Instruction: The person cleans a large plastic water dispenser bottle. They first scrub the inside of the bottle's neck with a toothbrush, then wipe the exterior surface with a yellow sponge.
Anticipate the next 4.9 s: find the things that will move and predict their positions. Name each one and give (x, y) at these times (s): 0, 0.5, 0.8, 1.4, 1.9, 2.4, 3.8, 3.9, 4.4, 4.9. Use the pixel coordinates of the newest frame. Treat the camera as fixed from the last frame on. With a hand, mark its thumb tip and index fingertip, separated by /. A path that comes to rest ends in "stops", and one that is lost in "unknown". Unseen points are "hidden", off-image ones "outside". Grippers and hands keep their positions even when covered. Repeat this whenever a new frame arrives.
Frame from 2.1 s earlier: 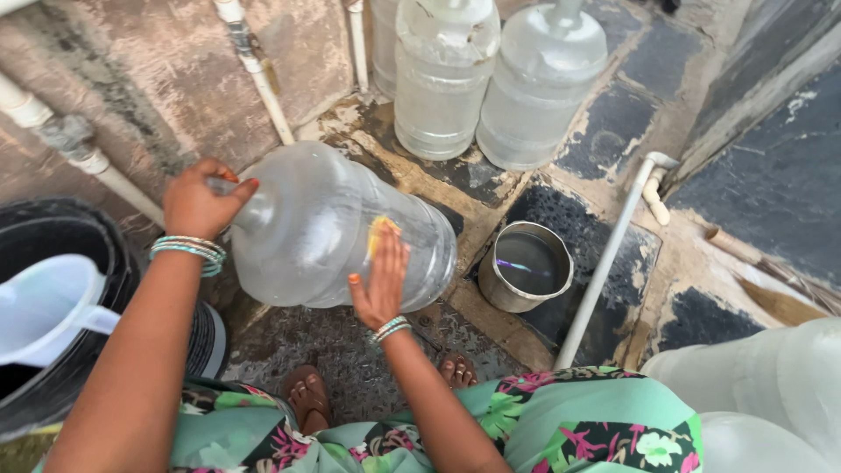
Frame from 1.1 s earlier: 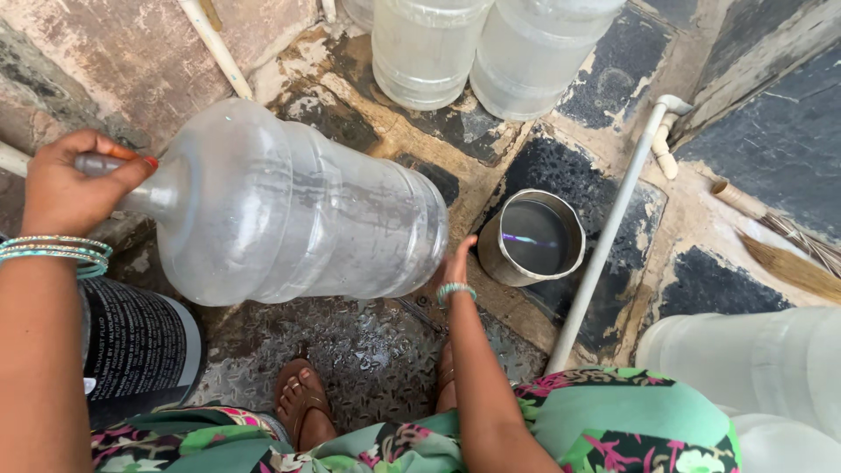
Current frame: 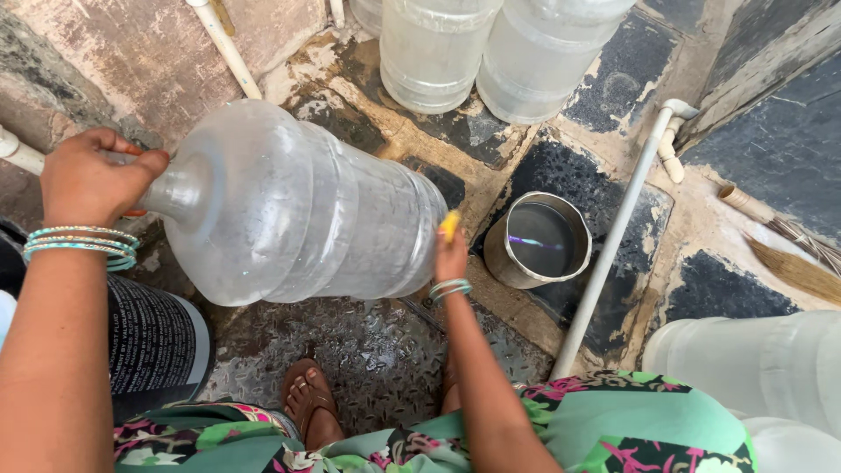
large clear plastic water bottle: (297, 213) (301, 213) (300, 217) (306, 207) (301, 212) (295, 212) (301, 207) (308, 206) (321, 212) (323, 203)
yellow sponge: (449, 225) (558, 222) (506, 217) (355, 203) (447, 219) (441, 232) (417, 203) (405, 190) (364, 177) (366, 174)
left hand: (163, 158)/(138, 162) (167, 156)/(140, 160) (163, 158)/(139, 164) (178, 145)/(155, 156) (162, 156)/(141, 164) (150, 163)/(119, 168) (164, 140)/(109, 145) (187, 134)/(138, 127) (203, 137)/(189, 140) (217, 148)/(201, 144)
right hand: (441, 220)/(449, 219) (553, 216)/(565, 210) (533, 218)/(539, 219) (353, 222)/(359, 217) (433, 219)/(439, 211) (418, 247)/(456, 221) (411, 205)/(418, 194) (398, 199)/(406, 185) (360, 208)/(364, 163) (384, 196)/(371, 156)

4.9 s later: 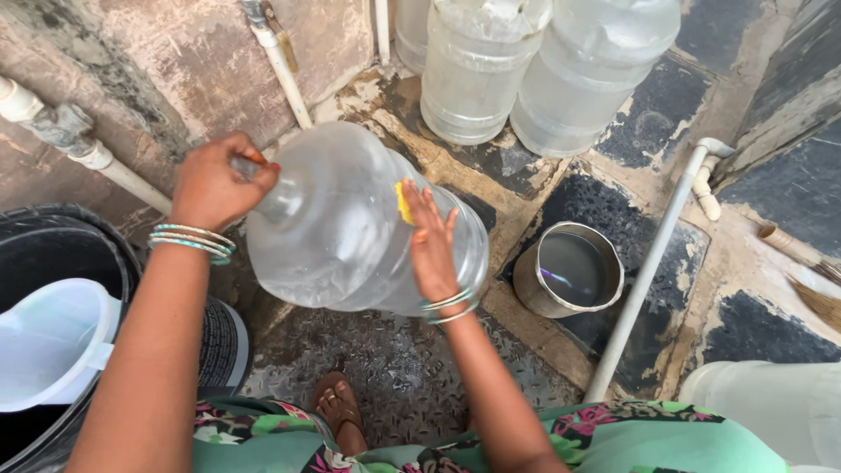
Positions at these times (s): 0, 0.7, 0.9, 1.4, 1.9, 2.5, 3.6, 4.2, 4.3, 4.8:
large clear plastic water bottle: (361, 226) (371, 225) (377, 221) (381, 207) (393, 194) (386, 194) (368, 205) (353, 225) (358, 226) (350, 229)
yellow sponge: (403, 201) (412, 186) (397, 209) (421, 141) (377, 234) (395, 245) (409, 243) (460, 234) (446, 222) (470, 237)
left hand: (271, 172)/(257, 168) (300, 174)/(292, 172) (307, 163)/(293, 163) (348, 165)/(336, 159) (354, 147)/(337, 139) (346, 150)/(325, 138) (294, 163)/(280, 154) (256, 194)/(246, 181) (257, 193)/(248, 179) (258, 201)/(241, 189)
right hand: (419, 222)/(409, 184) (409, 218)/(414, 170) (369, 290)/(389, 215) (406, 161)/(425, 121) (354, 312)/(366, 240) (335, 313)/(392, 242) (375, 281)/(416, 236) (450, 240)/(463, 218) (442, 232)/(455, 210) (465, 235)/(472, 225)

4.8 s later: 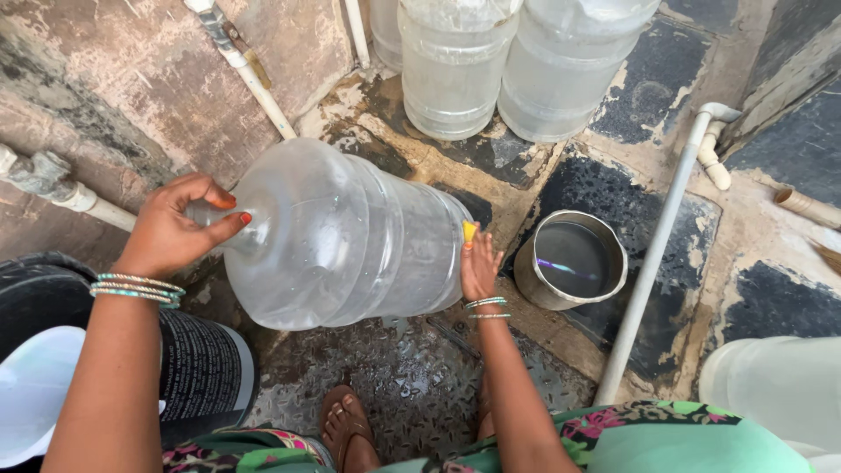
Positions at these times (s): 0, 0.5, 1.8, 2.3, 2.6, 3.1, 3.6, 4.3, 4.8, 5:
large clear plastic water bottle: (342, 239) (344, 243) (341, 242) (359, 237) (368, 234) (362, 233) (355, 236) (350, 234) stops
yellow sponge: (469, 233) hidden hidden (479, 230) (416, 202) (457, 220) (478, 232) (464, 236) (396, 220) (462, 241)
left hand: (245, 222)/(228, 212) (238, 226)/(222, 216) (246, 209)/(225, 207) (286, 192)/(256, 177) (297, 185)/(266, 171) (283, 185)/(250, 174) (278, 188)/(245, 178) (249, 190)/(219, 189) stops
right hand: (463, 231)/(471, 219) (511, 247)/(459, 248) (513, 254)/(449, 257) (478, 222)/(483, 211) (433, 229)/(416, 170) (453, 220)/(459, 199) (467, 227)/(481, 209) (452, 241)/(474, 213) (390, 272)/(394, 211) (458, 254)/(467, 228)

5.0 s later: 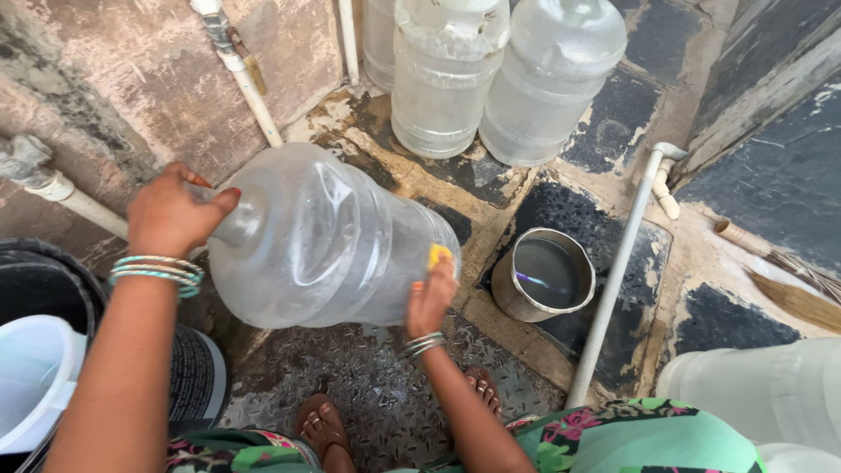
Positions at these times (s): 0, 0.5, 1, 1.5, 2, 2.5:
large clear plastic water bottle: (328, 243) (331, 240) (328, 241) (335, 256) (341, 246) (361, 239)
yellow sponge: (439, 258) (413, 244) (461, 278) (471, 267) (375, 217) (404, 177)
left hand: (236, 198)/(198, 192) (237, 183)/(199, 178) (238, 201)/(204, 184) (241, 198)/(199, 178) (262, 193)/(219, 169) (305, 188)/(276, 173)
right hand: (436, 269)/(444, 245) (409, 250)/(412, 231) (452, 280)/(463, 269) (492, 255)/(462, 250) (416, 255)/(395, 202) (451, 197)/(410, 173)

